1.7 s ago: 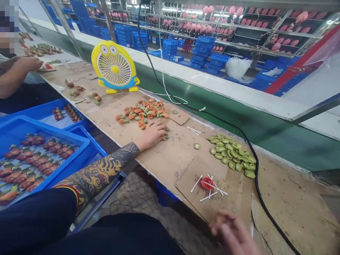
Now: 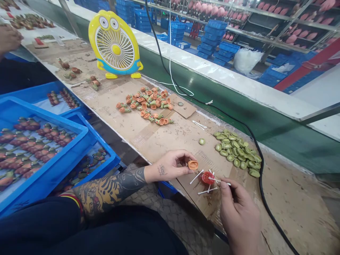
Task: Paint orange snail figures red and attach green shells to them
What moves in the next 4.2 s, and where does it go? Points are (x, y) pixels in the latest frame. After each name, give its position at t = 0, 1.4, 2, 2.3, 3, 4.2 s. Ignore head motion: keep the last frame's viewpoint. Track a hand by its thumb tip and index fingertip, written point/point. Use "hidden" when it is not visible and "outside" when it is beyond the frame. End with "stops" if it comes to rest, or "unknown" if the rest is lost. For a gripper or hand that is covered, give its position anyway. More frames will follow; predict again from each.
white cotton swab: (219, 181) (207, 175) (212, 175) (221, 179) (219, 181) (211, 173)
left hand: (195, 174)/(196, 162) (192, 172)/(195, 169) (192, 174)/(198, 169) (192, 170)/(196, 162) (192, 171)/(194, 162) (193, 173)/(198, 166)
right hand: (223, 184)/(221, 183) (211, 176)/(208, 176) (215, 177)/(214, 175) (225, 180)/(223, 180) (222, 181)/(221, 182) (212, 175)/(212, 174)

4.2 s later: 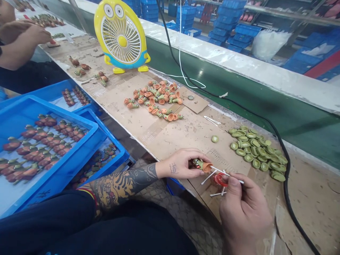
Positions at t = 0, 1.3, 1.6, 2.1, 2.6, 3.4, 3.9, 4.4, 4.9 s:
orange snail figure: (202, 166) (200, 159) (200, 160) (200, 161) (201, 160) (201, 160) (200, 153) (209, 165) (209, 194)
white cotton swab: (227, 175) (237, 179) (222, 167) (222, 167) (243, 191) hidden hidden hidden hidden
green oval shell: hidden hidden hidden hidden hidden (281, 171) (274, 183) (265, 198) (222, 201)
left hand: (206, 174)/(211, 166) (207, 171)/(204, 160) (207, 172)/(205, 161) (206, 169)/(207, 159) (206, 170)/(206, 159) (206, 169)/(205, 157) (205, 162)/(203, 153) (215, 183)/(216, 163) (216, 214)/(219, 194)
right hand: (229, 178)/(227, 176) (245, 180)/(241, 180) (228, 166)/(225, 167) (226, 166)/(223, 165) (248, 193)/(246, 194) (274, 168)/(281, 163) (259, 199)/(251, 191) (263, 200)/(263, 190) (222, 210)/(224, 196)

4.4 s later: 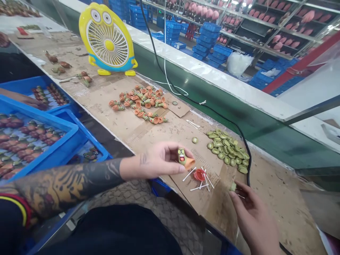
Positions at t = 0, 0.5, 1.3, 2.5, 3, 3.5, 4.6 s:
orange snail figure: (185, 159) (186, 186) (183, 197) (89, 157) hidden hidden hidden
orange snail figure: (155, 120) (155, 120) (155, 120) (155, 120) (155, 120) (156, 127) (181, 165)
white cotton swab: hidden hidden hidden hidden hidden (225, 190) (218, 181)
green oval shell: (233, 187) (198, 191) (190, 200) (92, 154) hidden hidden hidden
left hand: (189, 174)/(192, 157) (192, 202)/(195, 185) (188, 219)/(189, 199) (96, 162)/(95, 161) (127, 136)/(128, 134) (162, 132)/(163, 125) (182, 169)/(183, 164)
right hand: (231, 189)/(232, 181) (197, 199)/(200, 187) (190, 205)/(188, 197) unknown

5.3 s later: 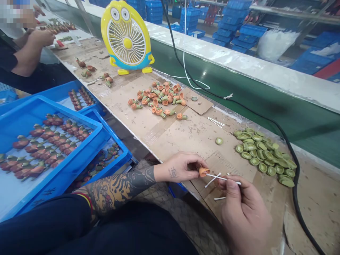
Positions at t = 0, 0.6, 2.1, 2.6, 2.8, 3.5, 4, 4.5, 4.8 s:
orange snail figure: (203, 172) (202, 166) (201, 168) (199, 160) (198, 159) (198, 160) (197, 161) stops
white cotton swab: (223, 178) (245, 189) (224, 176) (244, 189) (240, 188) (257, 192) (220, 171) stops
left hand: (202, 175)/(208, 171) (202, 172)/(209, 163) (200, 174)/(207, 166) (201, 170)/(201, 158) (202, 169)/(201, 157) (202, 170)/(202, 158) (203, 174)/(202, 161) (204, 172)/(201, 164) (204, 170)/(200, 166)
right hand: (229, 181)/(225, 180) (249, 190)/(246, 189) (226, 180)/(224, 177) (249, 191)/(246, 191) (244, 189)/(241, 189) (260, 192)/(256, 191) (224, 173)/(222, 172) stops

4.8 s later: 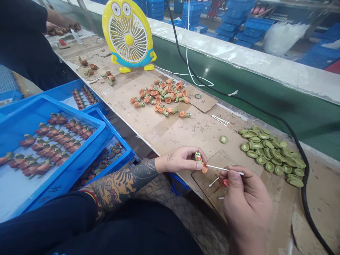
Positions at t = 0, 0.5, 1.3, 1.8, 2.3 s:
orange snail figure: (201, 162) (202, 161) (202, 160) (201, 161) (210, 173)
white cotton swab: (225, 169) (264, 194) hidden hidden hidden
green oval shell: hidden hidden (282, 174) (276, 186) (286, 212)
left hand: (209, 170)/(205, 165) (207, 169)/(205, 162) (207, 167)/(204, 159) (207, 168)/(204, 160) (217, 185)/(213, 170)
right hand: (230, 170)/(227, 170) (269, 195)/(266, 195) (276, 175)/(280, 172) (279, 192)/(277, 182) (280, 215)/(284, 208)

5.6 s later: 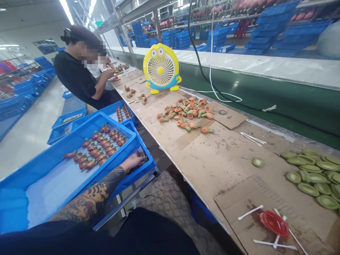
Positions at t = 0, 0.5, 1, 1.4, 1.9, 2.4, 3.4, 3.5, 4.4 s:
orange snail figure: (194, 126) (194, 126) (219, 150) (244, 193) (234, 181) (236, 191) (237, 196) (238, 195) (235, 187)
white cotton swab: hidden hidden hidden (311, 243) (293, 232) (326, 248) (272, 211) (277, 213) (311, 238)
left hand: (148, 157)/(145, 159) (186, 130)/(187, 126) (224, 151)/(226, 146) (253, 211)/(254, 191) (242, 194)/(237, 178) (238, 199)/(242, 191) (238, 205)/(250, 198) (239, 205)/(250, 197) (236, 196)/(244, 184)

